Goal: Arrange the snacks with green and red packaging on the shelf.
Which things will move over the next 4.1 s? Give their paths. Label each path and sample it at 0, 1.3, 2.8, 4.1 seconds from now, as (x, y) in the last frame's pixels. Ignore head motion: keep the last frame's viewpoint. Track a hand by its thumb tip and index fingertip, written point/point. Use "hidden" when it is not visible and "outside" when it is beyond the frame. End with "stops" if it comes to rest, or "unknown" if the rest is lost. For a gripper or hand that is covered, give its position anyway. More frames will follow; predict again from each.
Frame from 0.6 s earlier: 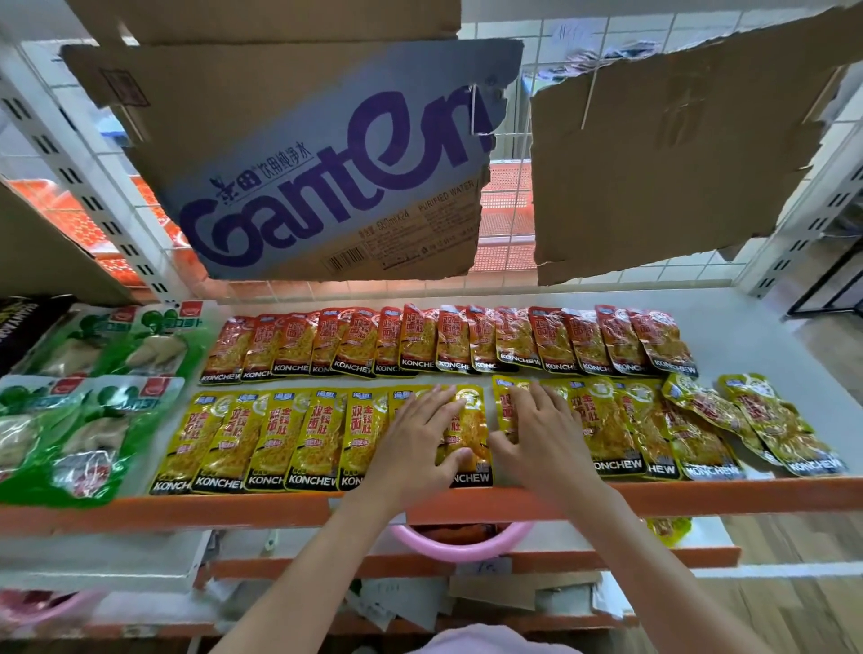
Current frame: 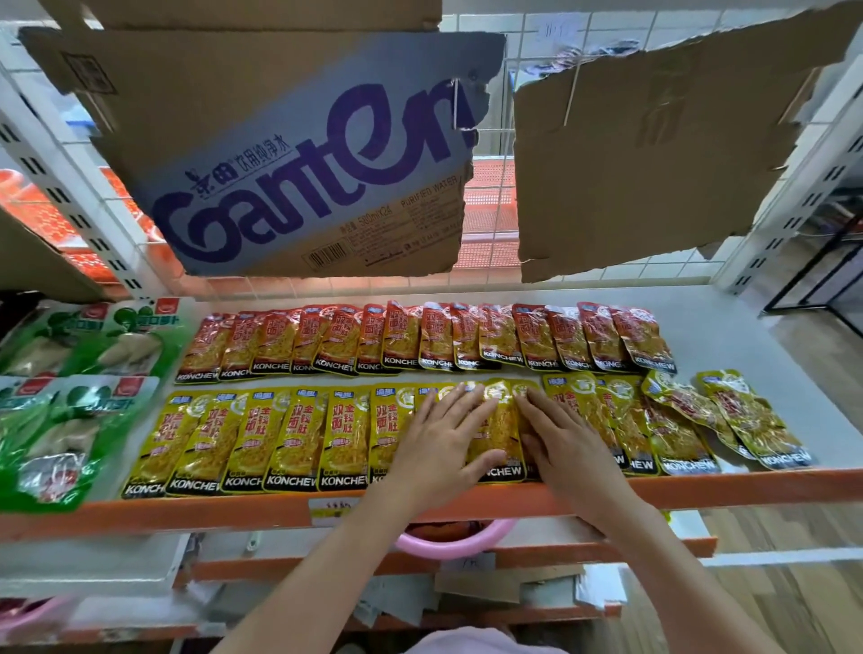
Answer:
green Konchew snack packet: (677, 440) (677, 440) (624, 415) (648, 413)
left hand: (505, 444)/(498, 385) (494, 444)/(490, 389) (590, 433)/(573, 377) (630, 437)/(623, 385)
right hand: (520, 428)/(513, 388) (499, 415)/(523, 380) (610, 421)/(625, 391) (640, 431)/(652, 413)

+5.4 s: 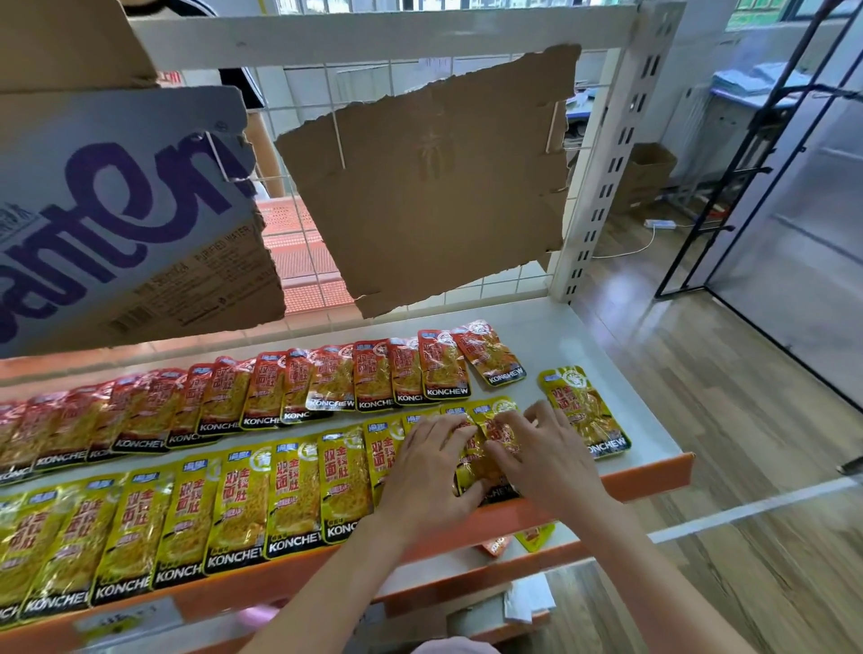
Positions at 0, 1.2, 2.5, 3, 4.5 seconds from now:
green Konchew snack packet: (584, 411) (567, 420) (558, 439) stops
green Konchew snack packet: (504, 434) (522, 443) (510, 457) stops
left hand: (491, 472)/(480, 415) (528, 462)/(514, 403) (445, 380)/(434, 345) (447, 382)/(434, 346) (389, 400)/(369, 378)
right hand: (484, 433)/(494, 408) (556, 417)/(571, 388) (470, 357)/(475, 338) (461, 352)/(476, 335) (449, 386)/(452, 378)

